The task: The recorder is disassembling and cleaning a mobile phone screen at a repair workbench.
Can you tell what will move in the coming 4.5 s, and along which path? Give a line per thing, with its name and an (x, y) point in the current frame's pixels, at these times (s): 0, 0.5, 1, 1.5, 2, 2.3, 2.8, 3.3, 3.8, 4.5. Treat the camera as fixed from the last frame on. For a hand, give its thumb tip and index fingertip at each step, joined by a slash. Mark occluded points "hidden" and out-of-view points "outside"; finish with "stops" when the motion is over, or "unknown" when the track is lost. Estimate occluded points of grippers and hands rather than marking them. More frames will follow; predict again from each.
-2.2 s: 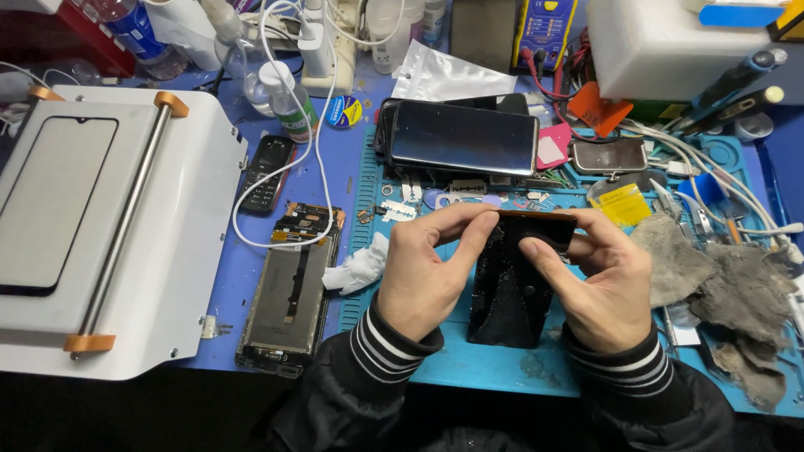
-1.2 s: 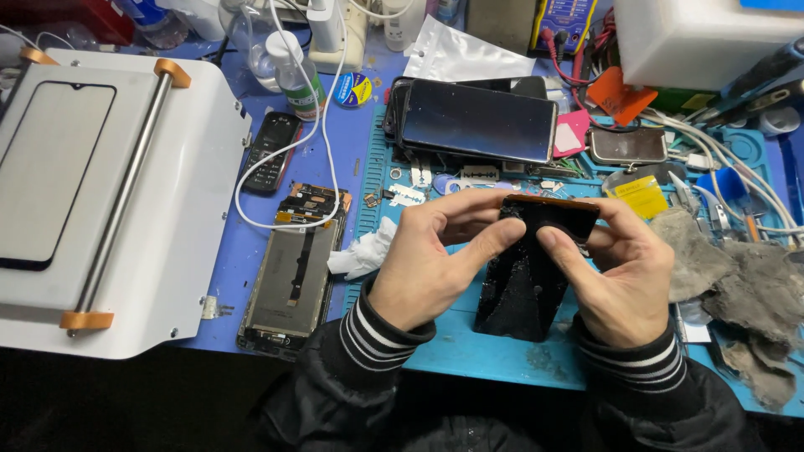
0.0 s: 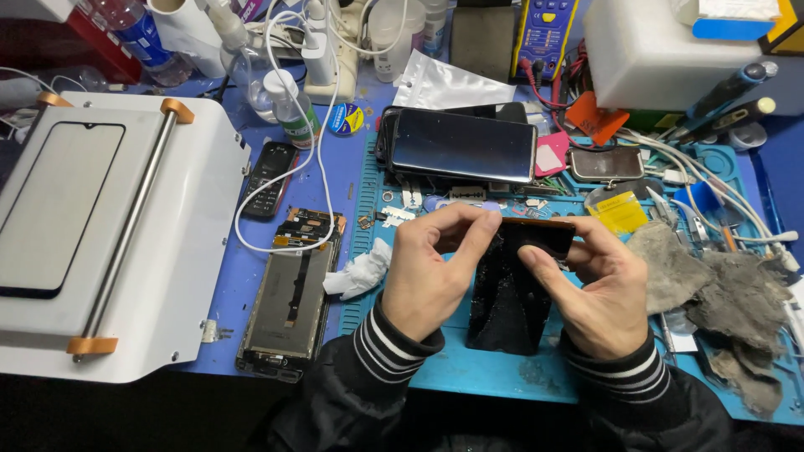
left hand: (499, 223)/(504, 228) (504, 226)/(505, 227) (498, 227)/(506, 228) (505, 242)/(506, 226) (512, 252)/(505, 219) (496, 222)/(508, 227) (503, 230)/(509, 227) (509, 235)/(506, 231) (508, 238)/(510, 231) (501, 242)/(510, 232)

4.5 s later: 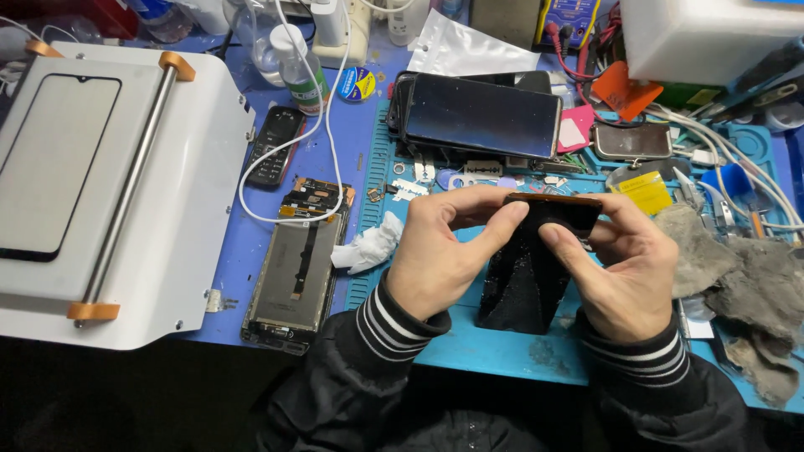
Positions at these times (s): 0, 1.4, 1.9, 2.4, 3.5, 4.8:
black phone display panel with orange flex edge: (530, 264) (526, 264) (531, 264) (530, 264) (538, 281) (543, 260)
left hand: (521, 211)/(530, 201) (517, 218)/(524, 201) (517, 216)/(525, 203) (516, 216)/(523, 207) (509, 205)/(521, 181) (511, 216)/(520, 197)
right hand: (546, 233)/(565, 202) (588, 195)/(558, 195) (605, 204)/(580, 199) (577, 202)/(577, 198) (586, 191)/(564, 182) (596, 202)/(600, 195)

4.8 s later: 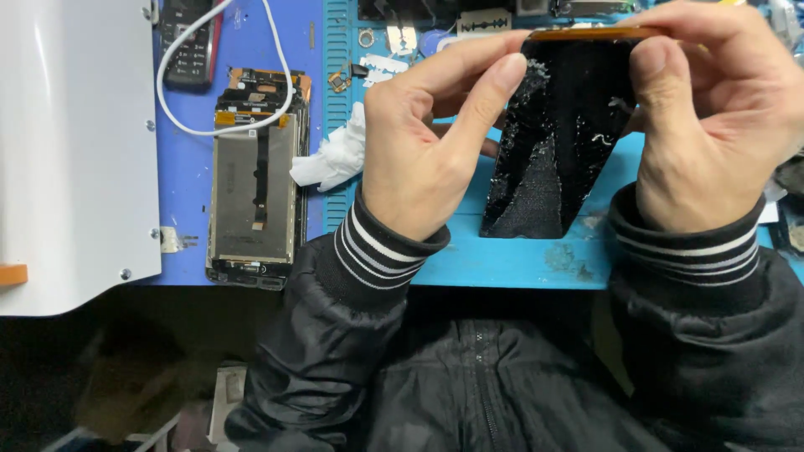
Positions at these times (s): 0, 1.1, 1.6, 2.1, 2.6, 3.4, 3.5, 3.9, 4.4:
black phone display panel with orange flex edge: (557, 136) (550, 125) (550, 115) (544, 121) (544, 123) stops
left hand: (512, 68)/(526, 36) (516, 45)/(532, 23) (521, 24)/(534, 25) (519, 33)/(532, 27) (523, 35)/(534, 34) (516, 71)/(523, 27) (520, 43)/(532, 37) (524, 70)/(526, 28) (525, 58)/(532, 32)
right hand: (645, 33)/(649, 22) (557, 23)/(568, 12) (549, 33)/(566, 3) (544, 38)/(560, 9) (544, 41)/(558, 13) stops

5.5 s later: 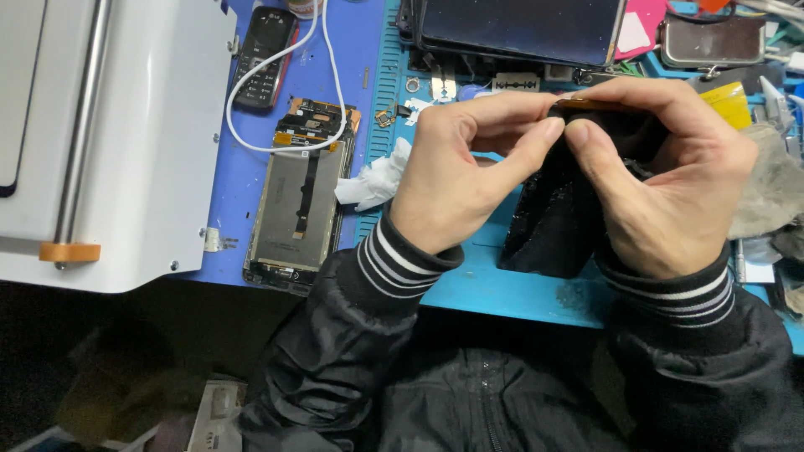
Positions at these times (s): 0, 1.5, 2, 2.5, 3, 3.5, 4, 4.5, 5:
left hand: (556, 128)/(570, 104) (555, 105)/(571, 86) (561, 97)/(572, 81) (561, 121)/(575, 79) (559, 109)/(575, 82) (560, 102)/(574, 80) (540, 102)/(566, 85) (541, 134)/(569, 80) (548, 123)/(561, 85)
right hand: (576, 114)/(588, 94) (574, 109)/(587, 73) (569, 104)/(579, 68) (571, 99)/(577, 69) (580, 100)/(577, 72) (571, 121)/(576, 76) (566, 124)/(575, 81) (565, 102)/(571, 75) (580, 115)/(571, 77)

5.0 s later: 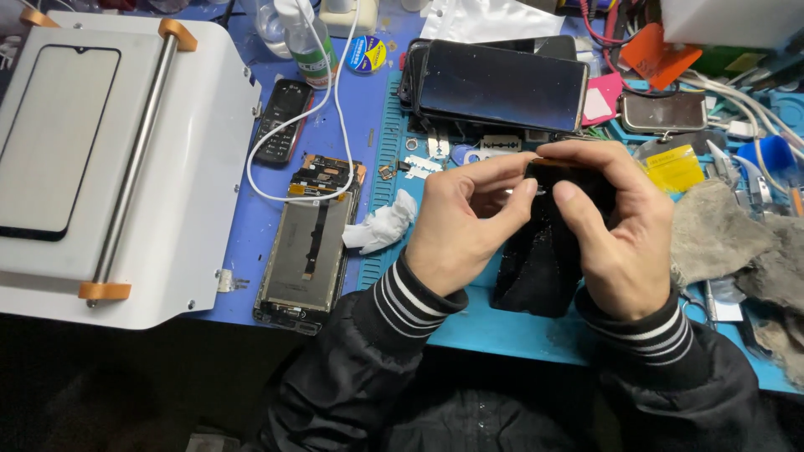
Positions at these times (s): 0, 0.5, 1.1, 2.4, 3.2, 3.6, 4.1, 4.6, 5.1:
left hand: (534, 189)/(542, 158) (533, 171)/(542, 164) (533, 178)/(549, 155) (541, 198)/(551, 148) (540, 200)/(547, 150) (545, 183)/(551, 155) (545, 175)/(552, 150) (551, 199)/(559, 146) (542, 185)/(546, 148)
right hand: (559, 183)/(550, 154) (544, 191)/(548, 155) (547, 180)/(550, 148) (547, 172)/(546, 141) (549, 175)/(548, 145) (552, 200)/(553, 145) (553, 184)/(552, 141) (560, 169)/(550, 140) (546, 196)/(547, 141)

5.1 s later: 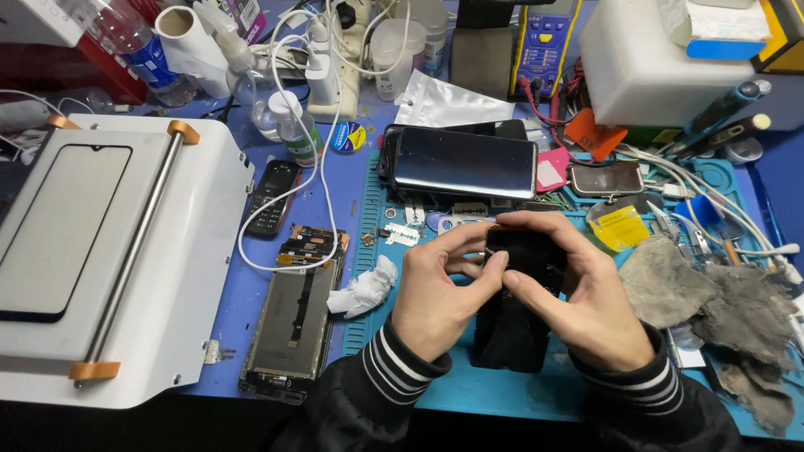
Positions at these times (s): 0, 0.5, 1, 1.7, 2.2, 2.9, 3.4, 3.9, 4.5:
left hand: (503, 258)/(504, 225) (502, 254)/(505, 229) (505, 270)/(511, 227) (503, 266)/(508, 229) (481, 244)/(502, 234) (492, 275)/(508, 234) (491, 258)/(512, 231) (493, 248)/(508, 239) (502, 268)/(519, 239)
right hand: (506, 269)/(503, 221) (506, 266)/(501, 225) (510, 256)/(504, 225) (507, 268)/(502, 223) (503, 272)/(500, 225) (498, 258)/(500, 227) (503, 251)/(502, 226) (495, 260)/(506, 231) (506, 250)/(508, 227)

